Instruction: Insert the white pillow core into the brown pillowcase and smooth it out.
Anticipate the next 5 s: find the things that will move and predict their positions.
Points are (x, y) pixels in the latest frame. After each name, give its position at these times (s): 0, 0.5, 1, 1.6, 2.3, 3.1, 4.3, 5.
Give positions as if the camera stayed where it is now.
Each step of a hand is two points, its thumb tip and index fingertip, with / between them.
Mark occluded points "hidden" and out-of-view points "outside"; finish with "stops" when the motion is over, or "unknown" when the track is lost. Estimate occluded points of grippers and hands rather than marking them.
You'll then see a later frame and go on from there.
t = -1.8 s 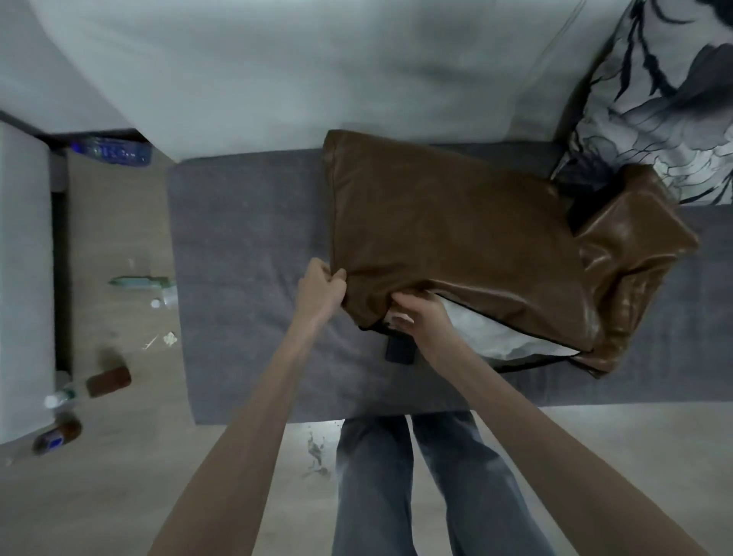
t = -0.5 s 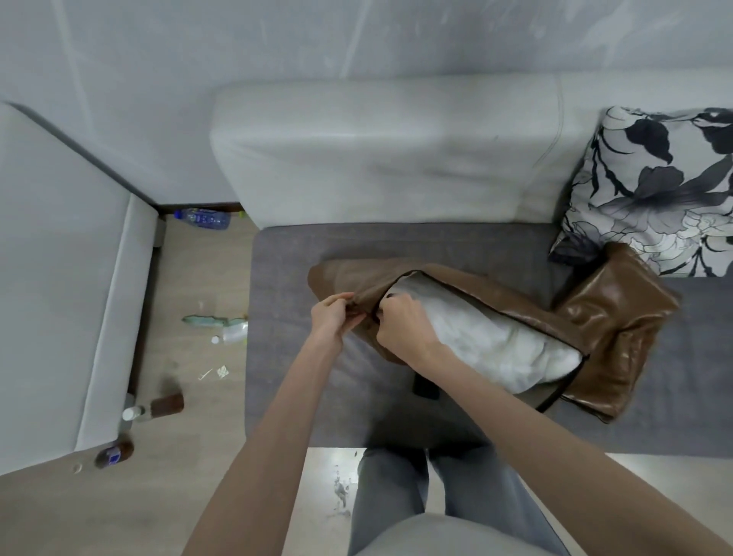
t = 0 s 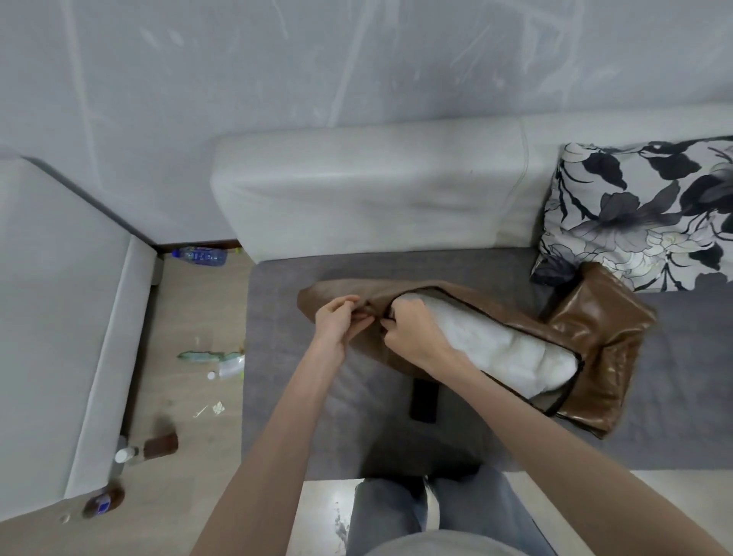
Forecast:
brown leather zippered pillowcase: (447, 315) (416, 341) (408, 347) (393, 331) (361, 335) (368, 313) (367, 303) (375, 321)
white pillow core: (498, 346) (468, 322) (412, 331) (396, 316) (367, 316) (390, 294) (387, 291) (372, 292)
left hand: (353, 306)/(361, 303) (342, 295)/(339, 304) (312, 318)/(309, 316) (308, 303)/(298, 290) (465, 315)/(470, 309) (504, 305)/(499, 296) (484, 274)/(475, 281) (460, 288)/(454, 291)
right hand: (387, 323)/(393, 329) (348, 323)/(352, 329) (473, 335)/(464, 315) (491, 328)/(496, 312) (507, 315)/(500, 313) (501, 301)/(515, 295) (481, 299)/(480, 281) (510, 298)/(502, 295)

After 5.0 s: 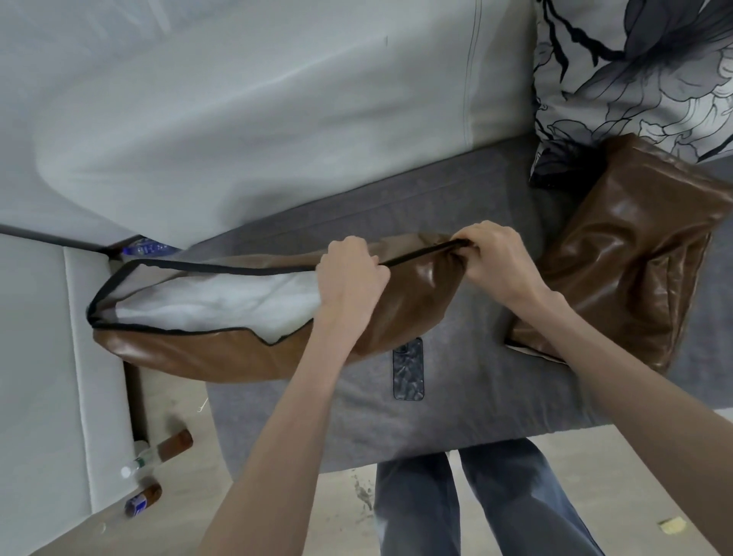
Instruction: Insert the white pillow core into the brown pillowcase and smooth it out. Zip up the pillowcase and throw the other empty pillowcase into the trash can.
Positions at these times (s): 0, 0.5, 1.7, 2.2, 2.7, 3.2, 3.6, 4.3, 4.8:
brown leather zippered pillowcase: (281, 321) (341, 298) (320, 279) (323, 294) (338, 294) (353, 281) (359, 300) (353, 302) (354, 294)
white pillow core: (223, 304) (194, 292) hidden hidden hidden hidden hidden hidden hidden
left hand: (373, 255)/(368, 261) (280, 275)/(279, 288) (222, 284)/(217, 275) (293, 411)/(306, 404) (297, 274)/(287, 256) (308, 284)/(296, 266) (324, 352)/(312, 332) (362, 315)/(350, 293) (350, 303)/(342, 277)
right hand: (464, 248)/(453, 244) (501, 240)/(487, 206) (313, 226)/(317, 232) (416, 390)/(403, 388) (378, 242)/(376, 216) (398, 238)/(396, 215) (433, 287)/(433, 262) (373, 319)/(371, 293) (368, 298)/(366, 272)

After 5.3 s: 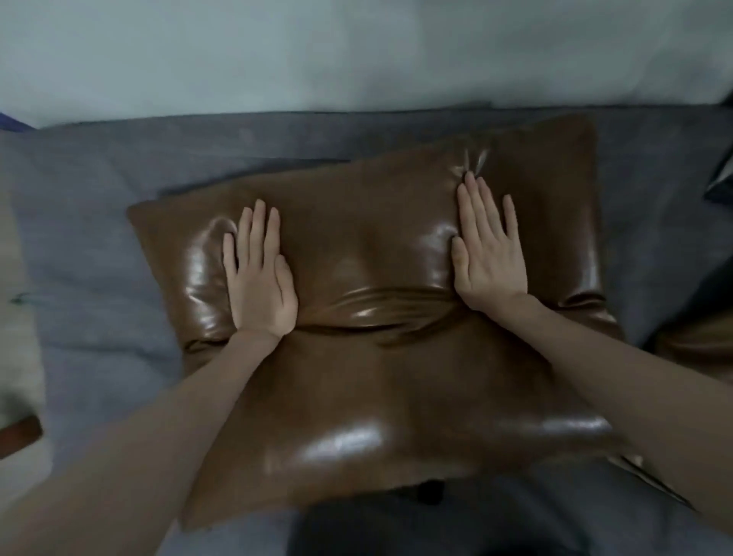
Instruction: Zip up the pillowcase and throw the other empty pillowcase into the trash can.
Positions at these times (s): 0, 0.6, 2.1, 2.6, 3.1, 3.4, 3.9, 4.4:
brown leather zippered pillowcase: (384, 321) (383, 315) (402, 317) (396, 286) (392, 294) (392, 298) (403, 313) (405, 350)
left hand: (275, 251)/(268, 208) (258, 367)/(231, 331) (173, 193)/(179, 199) unknown
right hand: (452, 234)/(459, 187) (516, 328)/(531, 282) (582, 140)/(593, 150) (626, 343)/(600, 328) (638, 368)/(641, 408) (627, 331)/(647, 278) (484, 182)/(489, 142) (450, 186)/(461, 208)

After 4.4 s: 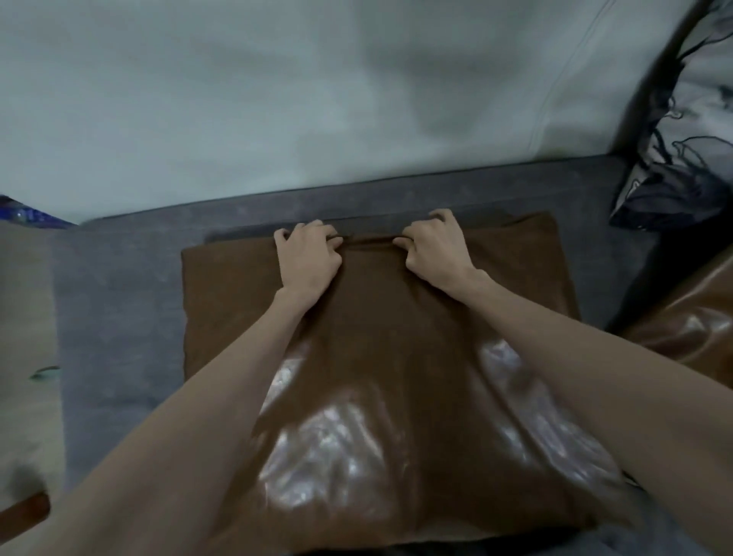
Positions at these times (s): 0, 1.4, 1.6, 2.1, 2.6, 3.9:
brown leather zippered pillowcase: (395, 384) (312, 162) (312, 162) (312, 162) (312, 162) hidden
empty folded brown leather pillowcase: (693, 321) (693, 321) (693, 321) (679, 349) outside hidden
left hand: (333, 236)/(337, 244) (533, 446)/(545, 450) (619, 404)/(627, 403) (678, 351)/(635, 308) outside unknown
right hand: (398, 236)/(411, 251) outside/(724, 496) outside outside outside unknown

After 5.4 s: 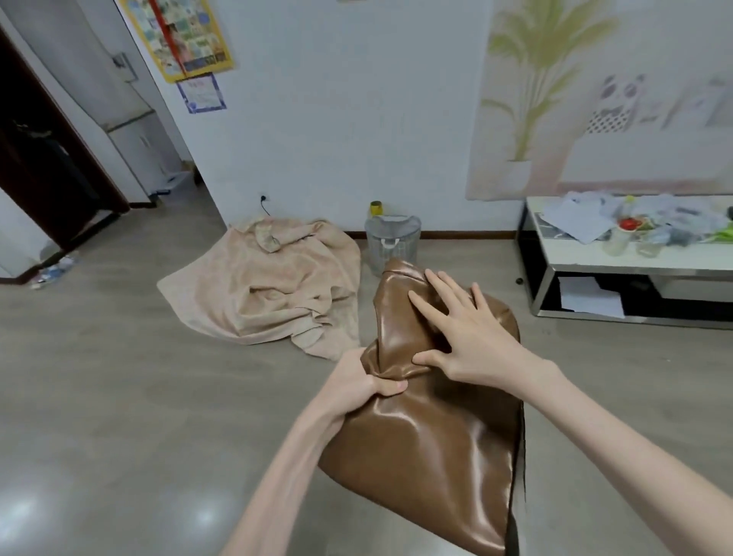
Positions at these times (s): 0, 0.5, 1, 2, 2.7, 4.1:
empty folded brown leather pillowcase: (429, 407) (351, 307) (383, 226) (379, 165) (381, 172) (392, 222)
left hand: (405, 389)/(407, 357) (359, 269)/(354, 263) (396, 202)/(392, 191) (367, 163)/(371, 180) (372, 171)/(365, 181) (388, 219)/(383, 226)
right hand: (411, 357)/(411, 289) (365, 275)/(355, 275) (394, 240)/(394, 214) (391, 178)/(393, 172) (394, 176)/(396, 178) (401, 225)/(402, 230)

